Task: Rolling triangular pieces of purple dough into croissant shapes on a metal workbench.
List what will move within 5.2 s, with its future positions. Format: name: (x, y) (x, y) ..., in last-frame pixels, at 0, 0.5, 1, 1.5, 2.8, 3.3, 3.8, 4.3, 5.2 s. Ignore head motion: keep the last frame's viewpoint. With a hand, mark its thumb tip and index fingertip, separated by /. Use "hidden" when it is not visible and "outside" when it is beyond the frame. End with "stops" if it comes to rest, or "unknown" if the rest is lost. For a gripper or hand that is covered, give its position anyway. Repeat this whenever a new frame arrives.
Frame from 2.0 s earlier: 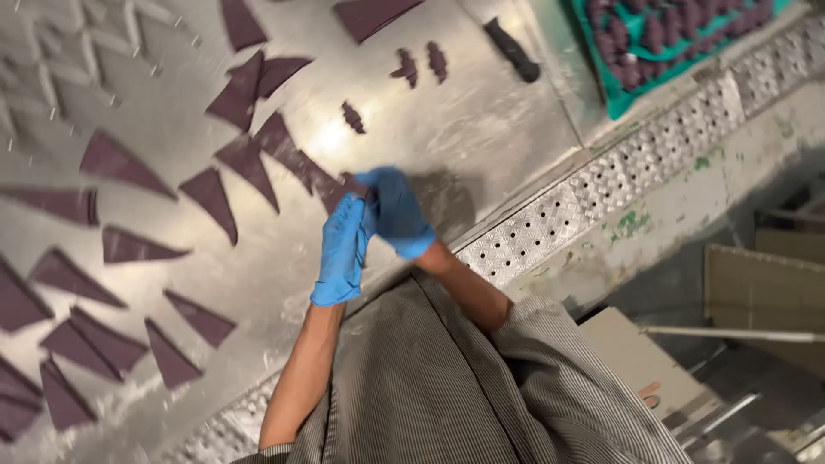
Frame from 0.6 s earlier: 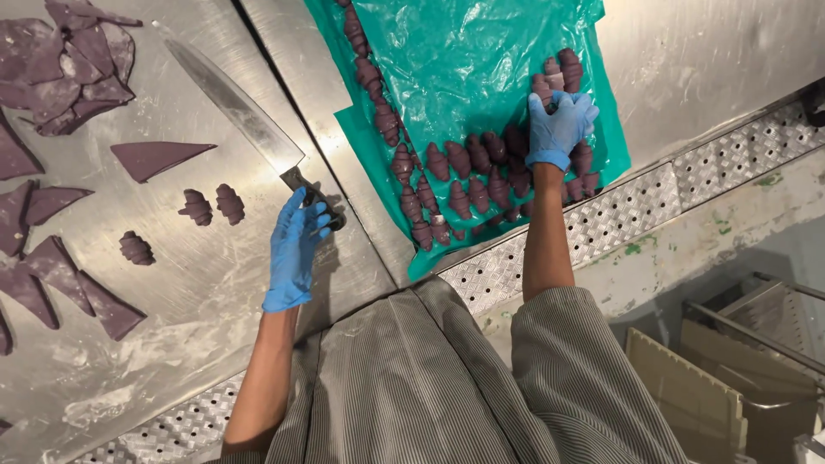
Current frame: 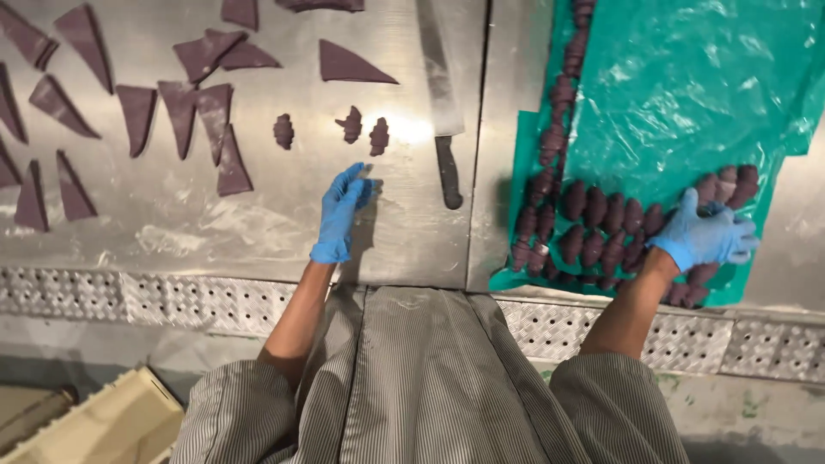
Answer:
rolled purple croissant: (351, 124) (332, 114) (277, 122) (299, 118) (684, 153) (675, 157) (719, 205) stops
rolled purple croissant: (379, 137) (379, 137) (379, 137) (342, 132) (722, 168) (716, 167) (737, 211) stops
rolled purple croissant: (284, 130) (284, 130) (284, 130) (284, 130) (284, 130) (284, 130) (284, 130) (322, 122) (728, 170)
left hand: (360, 183)/(364, 167) (349, 130)/(339, 110) (297, 122)/(292, 109) (305, 114)/(315, 109) (678, 165)/(666, 142) (669, 169)/(658, 143) (659, 190)/(680, 148) (335, 123)/(304, 110) (698, 171)/(676, 171)
right hand: (687, 190)/(712, 212) (624, 216)/(654, 235) (321, 154)/(338, 140) (357, 135)/(373, 133) (677, 176)/(714, 162) (674, 175)/(704, 167) (689, 203)/(736, 190) (682, 314)/(720, 321) (750, 333)/(768, 336)

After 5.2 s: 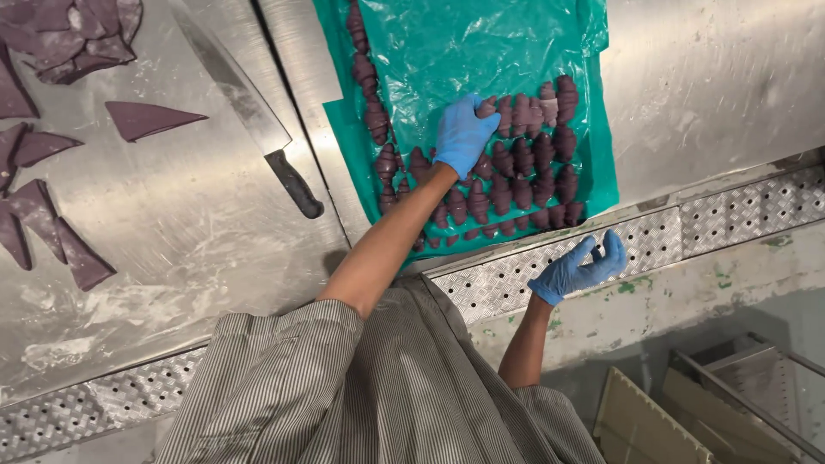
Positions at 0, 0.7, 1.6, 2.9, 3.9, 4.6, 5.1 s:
rolled purple croissant: (487, 110) (395, 234) stops
purple dough triangle: hidden hidden hidden (239, 159) (231, 160) (256, 207) (248, 243)
purple dough triangle: (146, 120) (146, 120) (310, 88) (168, 180) (225, 192) stops
left hand: (497, 109)/(483, 116) (417, 213)/(430, 176) (226, 275)/(222, 249) (221, 166)/(221, 146) (229, 170)/(225, 153) (273, 270)/(249, 254) (259, 261)/(264, 242)
right hand: (594, 235)/(609, 231) (499, 268)/(511, 260) (381, 66)/(395, 68) (243, 128)/(249, 136) (279, 173)/(298, 171) (240, 189)/(239, 190) (222, 231)/(218, 228)

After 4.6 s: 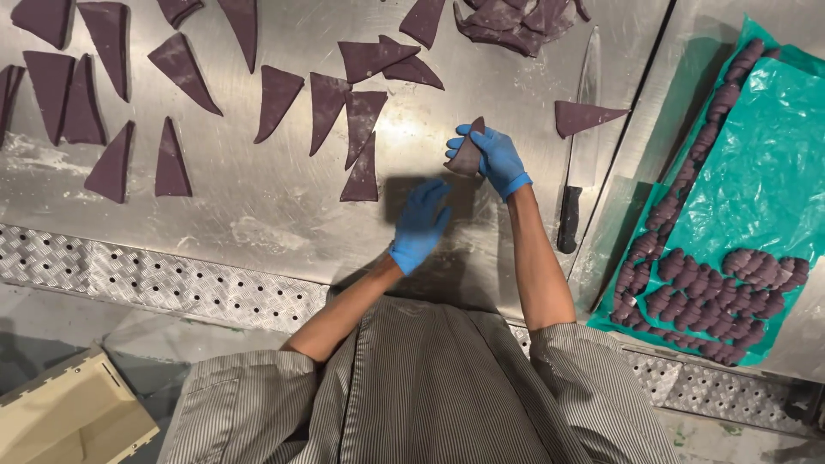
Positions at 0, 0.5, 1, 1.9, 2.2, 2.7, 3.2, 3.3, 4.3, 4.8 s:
purple dough triangle: (467, 152) (456, 176) (371, 208) (326, 210) (324, 207) (323, 197) (324, 188) (325, 188) (334, 206) (342, 198)
left hand: (449, 210)/(446, 184) (448, 196)/(454, 183) (369, 230)/(371, 230) (321, 238)/(311, 219) (343, 268)/(333, 224) (345, 266)/(333, 221) (348, 267)/(337, 222) (347, 267)/(338, 222) (306, 227)/(316, 221) (328, 216)/(327, 217)
right hand: (476, 132)/(460, 129) (461, 154)/(445, 147) (372, 189)/(360, 183) (327, 186)/(317, 182) (326, 185)/(316, 183) (326, 156)/(316, 155) (332, 99)/(320, 104) (332, 98)/(321, 103) (350, 242)/(343, 230) (345, 229)/(347, 222)

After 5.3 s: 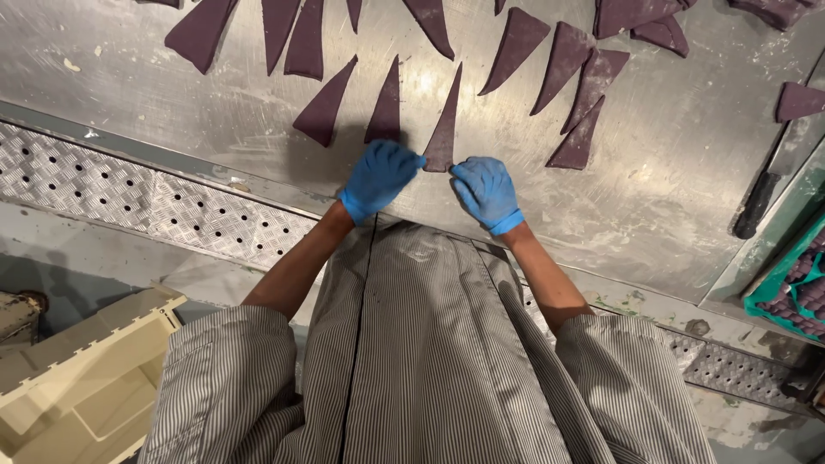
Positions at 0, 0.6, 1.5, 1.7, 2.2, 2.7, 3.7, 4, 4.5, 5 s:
purple dough triangle: (442, 137) (447, 134) (451, 131) (451, 132) (451, 130) (451, 121) (446, 109) (446, 116) (462, 130) (518, 134)
left hand: (415, 169)/(419, 157) (434, 167)/(428, 156) (437, 160)/(439, 151) (443, 160)/(444, 145) (451, 152)/(449, 130) (455, 136)/(452, 118) (439, 114)/(452, 112) (441, 123)/(454, 107) (447, 128)/(461, 110) (477, 129)/(494, 129)
right hand: (453, 180)/(455, 167) (443, 172)/(454, 163) (443, 167)/(450, 152) (446, 161)/(450, 148) (445, 154)/(454, 138) (452, 136)/(460, 117) (455, 119)/(467, 70) (462, 123)/(469, 73) (472, 135)/(478, 89) (506, 141)/(515, 100)

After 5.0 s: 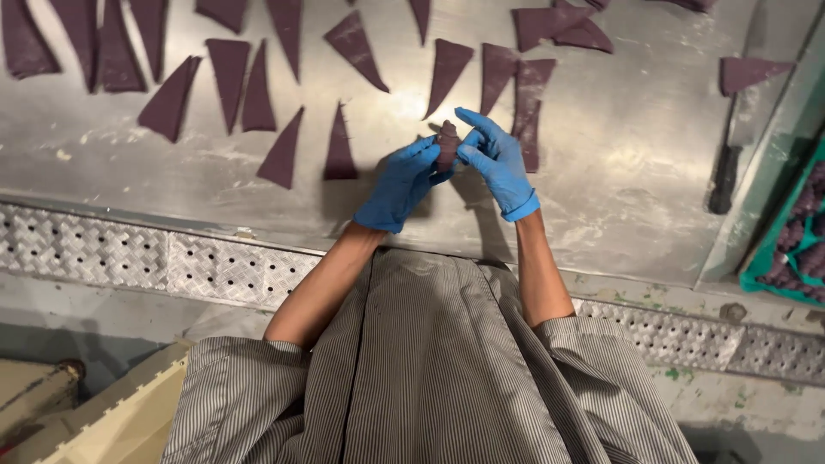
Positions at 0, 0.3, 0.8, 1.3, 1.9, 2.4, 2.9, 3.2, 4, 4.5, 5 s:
purple dough triangle: (446, 146) (504, 152) (558, 122) (591, 124) stops
purple dough triangle: (748, 73) (748, 73) (748, 73) (748, 73) (750, 35) (552, 140) (453, 184) (424, 172) (392, 145) (394, 120) (394, 139)
left hand: (430, 145)/(448, 141) (498, 141)/(519, 144) (517, 138)/(534, 144) (489, 137)/(497, 134) (477, 159)/(485, 153) (563, 159)/(561, 70) (437, 177)/(445, 176) (405, 180)/(414, 174) (415, 217)/(403, 166) (416, 217)/(411, 170) (395, 200)/(401, 161)
right hand: (457, 151)/(459, 112) (521, 155)/(512, 135) (575, 113)/(569, 107) (674, 74)/(699, 59) (775, 32)/(764, 45) (561, 121)/(555, 130) (480, 179)/(435, 173) (429, 142)/(408, 141) (389, 116)/(379, 121) (395, 25)/(383, 37) (417, 81)/(419, 61)

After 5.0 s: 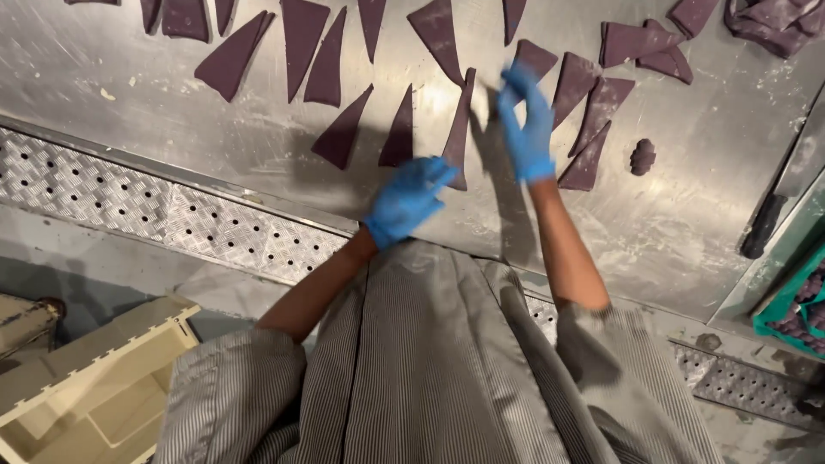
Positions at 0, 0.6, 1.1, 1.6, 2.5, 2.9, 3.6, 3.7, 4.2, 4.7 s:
purple dough triangle: (455, 146) (454, 153) (457, 153) (457, 156) (463, 155) (465, 151) (465, 136) (467, 135) (467, 125) (475, 129)
left hand: (443, 207)/(459, 169) (427, 180)/(426, 178) (447, 170)/(456, 161) (430, 181)/(441, 174) (454, 170)/(448, 160) (449, 167)/(453, 164) (461, 159)/(465, 136) (469, 151)/(465, 131) (469, 129)/(469, 103) (463, 144)/(471, 132)
right hand: (500, 94)/(505, 73) (464, 197)/(464, 185) (460, 182)/(466, 172) (464, 200)/(467, 185) (461, 187)/(472, 175) (462, 182)/(470, 169) (465, 160)/(472, 145) (466, 157)/(474, 139) (468, 138)/(496, 95) (476, 150)/(484, 98)

